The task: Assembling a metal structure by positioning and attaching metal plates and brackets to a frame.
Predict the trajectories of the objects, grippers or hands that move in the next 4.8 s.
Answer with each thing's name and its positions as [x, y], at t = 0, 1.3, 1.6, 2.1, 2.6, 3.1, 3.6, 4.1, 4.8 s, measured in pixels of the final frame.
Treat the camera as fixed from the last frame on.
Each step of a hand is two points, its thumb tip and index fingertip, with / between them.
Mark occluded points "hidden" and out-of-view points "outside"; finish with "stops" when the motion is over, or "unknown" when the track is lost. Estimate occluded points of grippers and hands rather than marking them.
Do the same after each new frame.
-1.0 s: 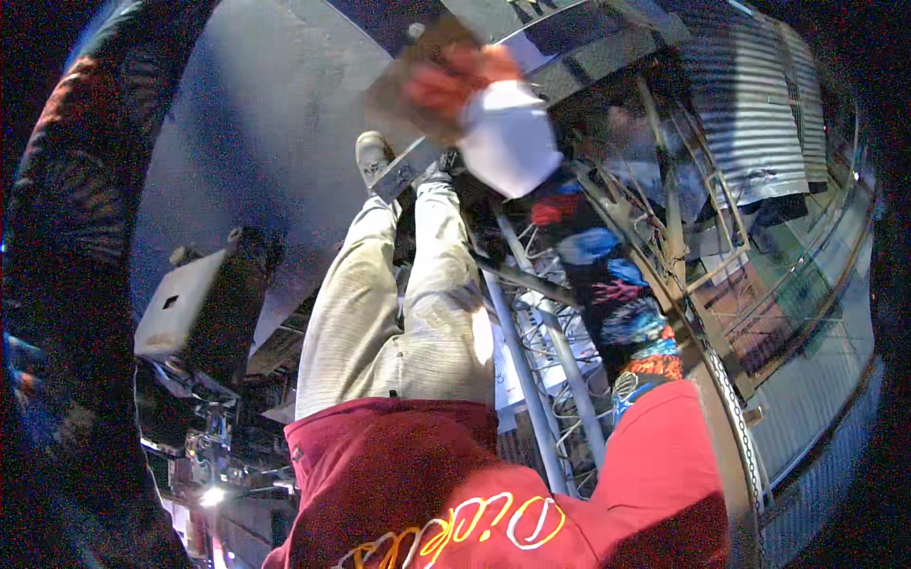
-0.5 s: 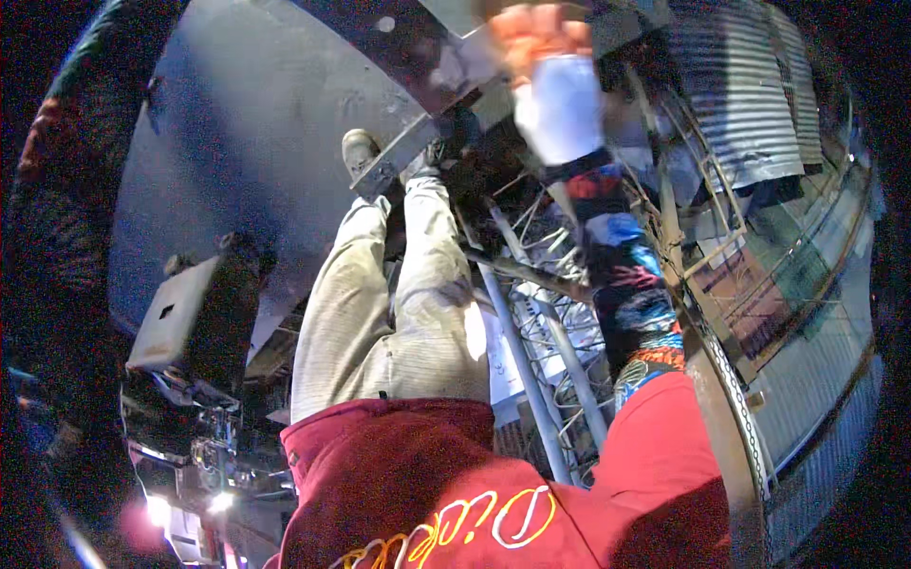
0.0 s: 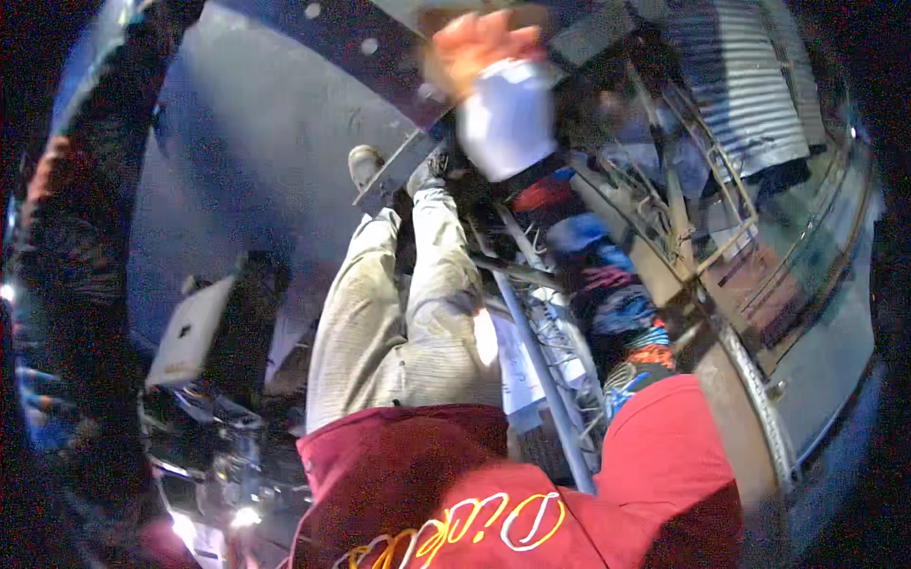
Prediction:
small flat brownish metal plate: [463, 50] [490, 238] [484, 237] [585, 98] [475, 59] [420, 81] [498, 31] [472, 42] [471, 39]
left hand: outside [493, 131]/[503, 64] [348, 188]/[358, 147] [439, 42]/[438, 21] unknown
right hand: [457, 112]/[466, 118] [483, 248]/[488, 242] [478, 253]/[480, 252] [568, 115]/[574, 103] [501, 92]/[496, 85] [429, 91]/[429, 78] [515, 63]/[509, 48] [509, 96]/[495, 75] [478, 86]/[476, 79]

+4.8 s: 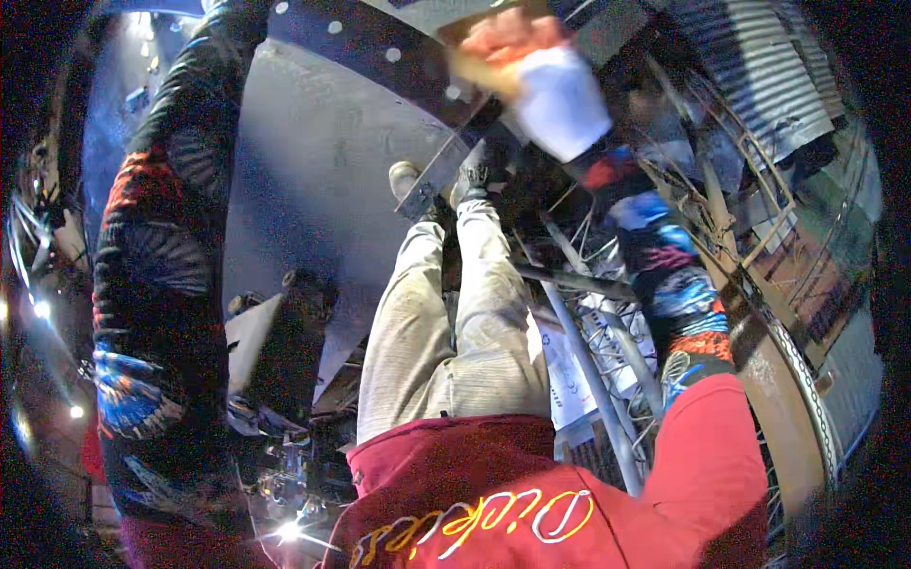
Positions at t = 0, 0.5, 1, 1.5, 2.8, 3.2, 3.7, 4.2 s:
small flat brownish metal plate: [487, 46] [492, 6] [468, 23] [509, 27] [462, 85] [481, 30] [474, 87] [467, 140]
right hand: [500, 91]/[497, 85] [510, 46]/[521, 44] [514, 62]/[509, 52] [510, 86]/[515, 78] [502, 111]/[501, 100] [527, 74]/[518, 60] [638, 132]/[640, 124] [452, 159]/[467, 147]

